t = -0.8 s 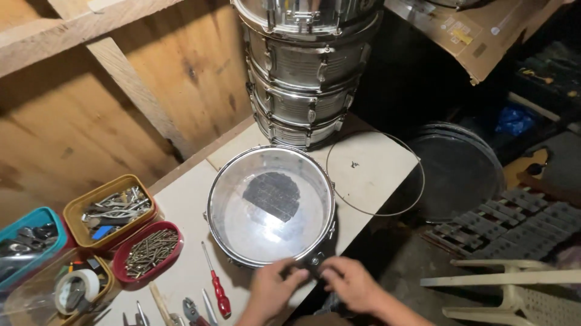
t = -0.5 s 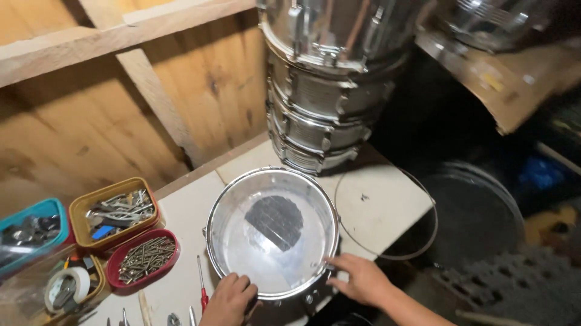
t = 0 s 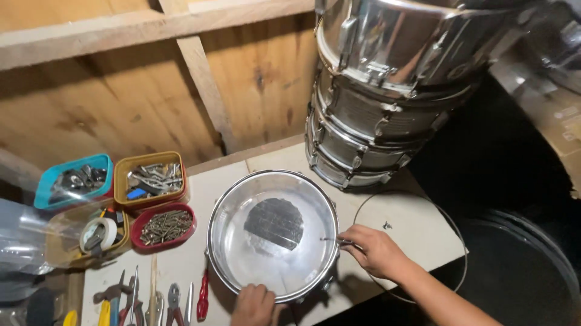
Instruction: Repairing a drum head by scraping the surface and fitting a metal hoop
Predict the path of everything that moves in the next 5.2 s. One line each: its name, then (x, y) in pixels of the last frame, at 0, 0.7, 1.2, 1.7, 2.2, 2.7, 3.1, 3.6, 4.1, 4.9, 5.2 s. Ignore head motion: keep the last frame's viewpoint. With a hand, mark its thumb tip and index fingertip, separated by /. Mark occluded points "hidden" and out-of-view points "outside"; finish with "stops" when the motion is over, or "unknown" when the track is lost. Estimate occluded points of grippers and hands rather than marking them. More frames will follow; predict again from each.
slim metal wrench: (340, 241) (338, 277) (337, 269) (336, 262) (358, 250) (357, 242) (352, 236) (354, 242) (350, 241) (353, 229) (354, 230)
left hand: (286, 305)/(270, 305) (258, 292)/(244, 276) (262, 295)/(245, 284) (265, 298)/(246, 288) (287, 289)/(265, 291) (290, 290)/(267, 293) (290, 291)/(266, 296) (282, 295)/(260, 292) (276, 291)/(256, 282) (299, 293)/(279, 296) (302, 292)/(283, 295)
right hand: (346, 249)/(338, 242) (332, 278)/(331, 268) (342, 273)/(323, 276) (336, 270)/(324, 257) (362, 258)/(357, 251) (363, 250)/(358, 241) (359, 245)/(354, 235) (363, 249)/(356, 241) (355, 251)/(354, 244) (357, 247)/(356, 230) (382, 264)/(362, 245)

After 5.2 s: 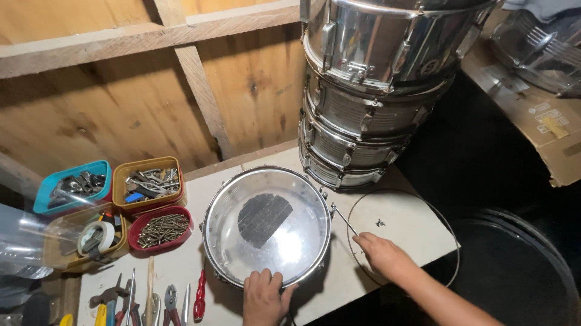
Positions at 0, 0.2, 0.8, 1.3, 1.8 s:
slim metal wrench: (346, 223) (346, 223) (329, 222) (301, 193) (301, 192)
left hand: (296, 283)/(277, 286) (298, 288)/(292, 281) (290, 291)/(294, 277) (287, 292)/(293, 277) (285, 294)/(293, 278)
right hand: (374, 254)/(354, 237) (376, 248)/(355, 240) (317, 251)/(314, 243) (284, 210)/(298, 203) (299, 200)/(308, 199)

